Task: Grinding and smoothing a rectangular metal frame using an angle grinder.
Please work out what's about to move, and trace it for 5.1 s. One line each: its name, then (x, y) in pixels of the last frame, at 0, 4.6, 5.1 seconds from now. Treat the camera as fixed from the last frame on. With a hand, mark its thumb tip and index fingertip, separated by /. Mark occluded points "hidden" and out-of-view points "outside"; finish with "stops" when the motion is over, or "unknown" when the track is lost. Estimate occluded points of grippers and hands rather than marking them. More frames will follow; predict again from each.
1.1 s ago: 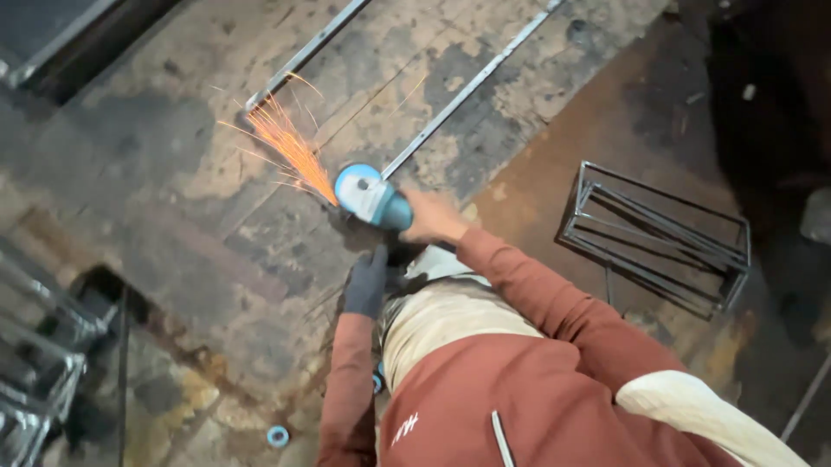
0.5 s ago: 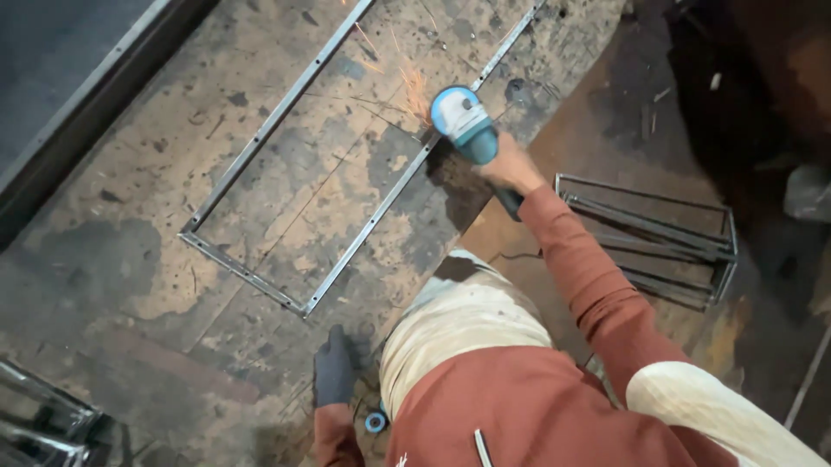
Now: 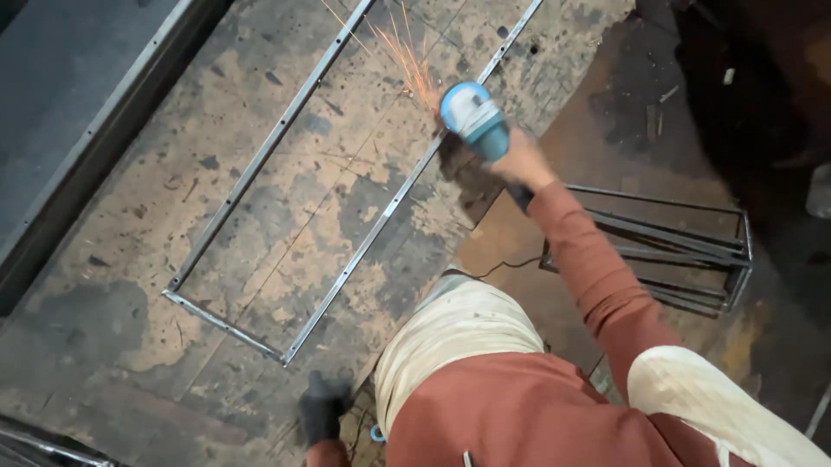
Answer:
blue and silver angle grinder: (479, 123) (337, 40) (305, 87)
right hand: (481, 167)/(505, 127) (359, 83)/(366, 25) (326, 128)/(327, 78)

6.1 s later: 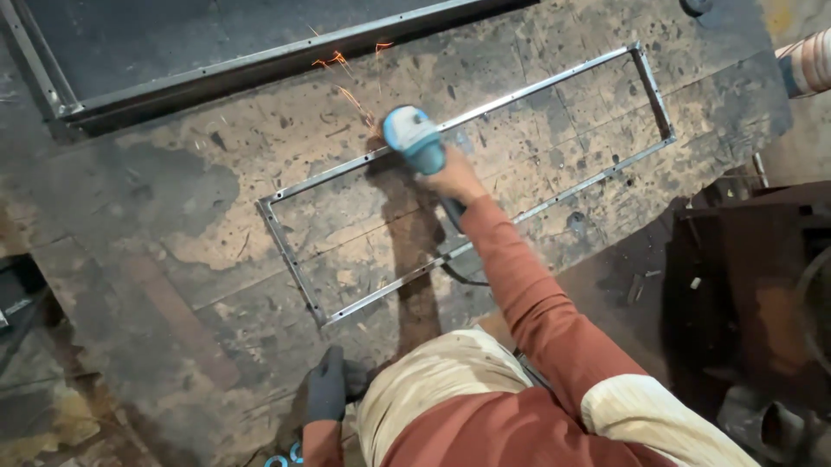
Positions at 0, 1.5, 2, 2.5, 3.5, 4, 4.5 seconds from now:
blue and silver angle grinder: (417, 141) (423, 240) (582, 312) (717, 302) (710, 171) (705, 169) (717, 180)
left hand: (335, 350)/(355, 369) (470, 409)/(482, 411) (587, 345)/(579, 339) (727, 331)/(714, 326) (717, 199)/(698, 201) (711, 194)/(697, 196) (727, 205)/(704, 208)
right hand: (417, 179)/(429, 154) (421, 274)/(428, 257) (580, 354)/(585, 324) (704, 334)/(713, 312) (724, 201)/(729, 183) (726, 202)/(728, 176) (745, 212)/(736, 183)

